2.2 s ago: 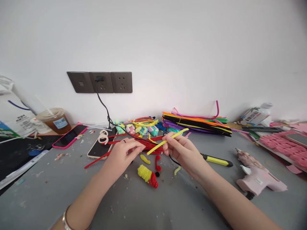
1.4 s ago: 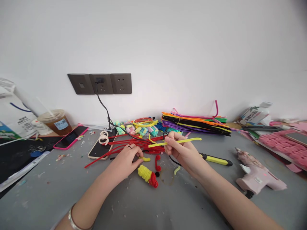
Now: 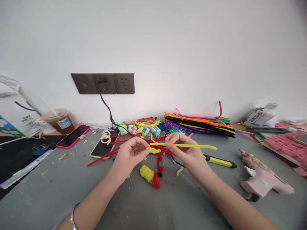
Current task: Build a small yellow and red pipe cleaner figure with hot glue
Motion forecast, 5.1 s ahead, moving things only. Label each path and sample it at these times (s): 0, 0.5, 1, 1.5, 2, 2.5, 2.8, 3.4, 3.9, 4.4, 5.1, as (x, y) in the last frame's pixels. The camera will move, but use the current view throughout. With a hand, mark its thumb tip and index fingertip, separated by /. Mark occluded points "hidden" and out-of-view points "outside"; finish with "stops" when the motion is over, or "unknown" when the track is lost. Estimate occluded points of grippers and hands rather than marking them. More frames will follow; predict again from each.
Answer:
long yellow pipe cleaner: (183, 146) (180, 151) (179, 152) (180, 151) (180, 147) (178, 145) (176, 144) (176, 144) (173, 151) (178, 162) (164, 157)
small folded yellow pipe cleaner piece: (153, 151) (153, 150) (154, 150) (155, 152) (156, 153) (157, 155) (158, 157) (152, 164) hidden hidden hidden
left hand: (152, 150)/(147, 148) (151, 150)/(147, 147) (151, 149)/(147, 150) (151, 151)/(148, 150) (153, 152)/(149, 152) (154, 153)/(151, 153) (155, 154)/(152, 153) (157, 157)/(156, 154) (159, 154)/(155, 160) (169, 166)/(163, 173) (169, 175)/(165, 180)
right hand: (165, 142)/(170, 148) (161, 148)/(169, 153) (160, 150)/(165, 153) (163, 149)/(165, 155) (164, 149)/(164, 153) (165, 149)/(165, 157) (166, 149)/(166, 157) (163, 147)/(163, 152) (159, 154)/(160, 159) (168, 148)/(166, 153) (162, 165)/(165, 164)

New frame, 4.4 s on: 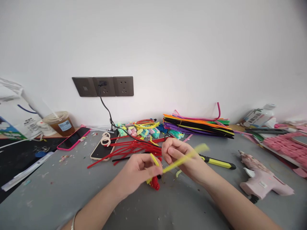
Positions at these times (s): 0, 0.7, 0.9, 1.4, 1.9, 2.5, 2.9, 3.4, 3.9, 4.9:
long yellow pipe cleaner: (177, 164) (163, 159) (163, 164) (166, 153) (167, 152) (164, 158) (162, 162) (161, 161) (164, 168) (162, 165)
left hand: (167, 167)/(161, 174) (167, 176)/(164, 181) (170, 182)/(171, 185) (162, 164)/(160, 159) (154, 158)/(156, 155) (155, 154)/(154, 153) (157, 153)/(155, 162) (159, 157)/(157, 164) (167, 168)/(164, 173) (160, 160)/(153, 160)
right hand: (166, 150)/(165, 154) (160, 166)/(163, 165) (162, 167)/(160, 165) (163, 154)/(166, 156) (161, 154)/(164, 156) (157, 160)/(164, 162) (154, 163)/(161, 167) (159, 161)/(161, 164) (165, 170)/(166, 170) (162, 168)/(163, 169)

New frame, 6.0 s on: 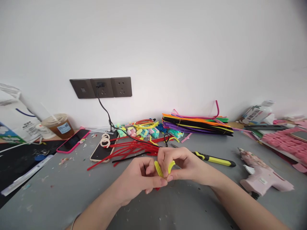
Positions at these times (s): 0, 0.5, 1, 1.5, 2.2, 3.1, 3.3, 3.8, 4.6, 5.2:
long yellow pipe cleaner: (162, 171) (162, 165) (162, 166) (163, 161) (157, 155) (158, 156) (158, 156) (151, 155) (148, 151) (159, 167)
left hand: (171, 182)/(147, 175) (168, 178)/(155, 178) (167, 178)/(154, 177) (165, 170)/(156, 168) (157, 159)/(154, 152) (156, 155)/(156, 161) (157, 155)/(155, 163) (156, 156)/(156, 156) (153, 151)/(154, 159) (166, 170)/(164, 179)
right hand: (164, 180)/(168, 179) (160, 173)/(163, 169) (160, 167)/(165, 165) (161, 155)/(167, 154) (160, 153)/(169, 156) (157, 158)/(160, 155) (157, 157)/(158, 158) (156, 156)/(162, 165) (160, 157)/(157, 163) (163, 175)/(166, 173)

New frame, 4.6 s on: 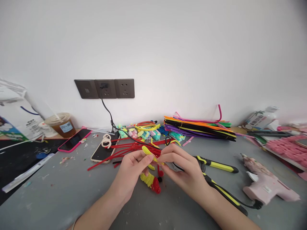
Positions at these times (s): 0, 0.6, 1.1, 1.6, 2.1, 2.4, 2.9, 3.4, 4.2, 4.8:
long yellow pipe cleaner: (149, 153) (161, 169) (164, 176) (163, 158) (160, 158) (161, 158) (159, 156) (161, 149) stops
small folded yellow pipe cleaner piece: (151, 166) (151, 166) (151, 166) (151, 166) (151, 166) (151, 166) (151, 166) (150, 166) (147, 155) (148, 164)
left hand: (155, 153)/(155, 161) (168, 173)/(166, 183) (173, 184)/(169, 193) (162, 164)/(158, 161) (157, 160)/(156, 161) (155, 160)/(155, 164) (151, 156)/(154, 157) (145, 166)/(150, 166) (148, 155)/(147, 155) (147, 162)/(145, 159)
right hand: (162, 160)/(159, 166) (164, 178)/(168, 177) (166, 179)/(163, 171) (163, 159)/(163, 157) (159, 159)/(160, 159) (159, 159)/(159, 157) (159, 157)/(162, 157) (162, 150)/(166, 149) stops

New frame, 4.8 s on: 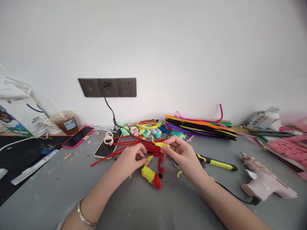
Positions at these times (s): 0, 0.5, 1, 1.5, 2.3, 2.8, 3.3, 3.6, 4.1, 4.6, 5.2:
long yellow pipe cleaner: (162, 145) (160, 147) (157, 153) (157, 153) (157, 155) (156, 156) (158, 151) (159, 151) (160, 153) (154, 154) (154, 153)
left hand: (148, 159)/(146, 156) (147, 149)/(146, 152) (152, 154)/(154, 153) (153, 155)/(154, 151) (156, 156)/(152, 154) (158, 156)/(155, 156) (152, 149)/(150, 157) (153, 151)/(150, 158) (155, 153)/(153, 160) (155, 153)/(153, 159) (159, 157)/(154, 156)
right hand: (162, 146)/(166, 147) (159, 149)/(164, 149) (157, 154)/(160, 154) (158, 154)/(161, 154) (153, 156)/(159, 160) (154, 157)/(160, 161) (157, 151)/(161, 157) (159, 149)/(161, 154) (158, 152)/(164, 156) (157, 153)/(162, 157) (154, 158)/(159, 160)

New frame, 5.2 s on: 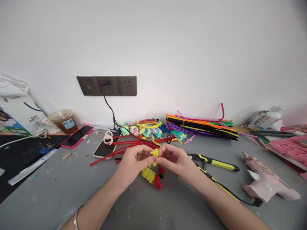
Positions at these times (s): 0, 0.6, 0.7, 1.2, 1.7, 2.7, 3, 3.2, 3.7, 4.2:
long yellow pipe cleaner: (155, 153) (152, 152) (151, 152) (155, 152) (155, 152) (157, 153) (158, 155) (161, 161) (161, 163) (162, 159)
left hand: (159, 157)/(154, 156) (148, 143)/(142, 147) (148, 142)/(141, 147) (155, 150)/(151, 151) (157, 150)/(156, 153) (160, 155)/(158, 162) (161, 157)/(160, 166) (166, 169)/(160, 179) (168, 168)/(162, 178) (165, 166)/(164, 169)
right hand: (155, 159)/(160, 160) (159, 153)/(163, 158) (159, 154)/(163, 159) (162, 149)/(166, 156) (163, 148)/(169, 155) (163, 150)/(166, 154) (163, 150)/(166, 154) (162, 154)/(164, 159) (160, 152)/(164, 157) (162, 149)/(166, 153)

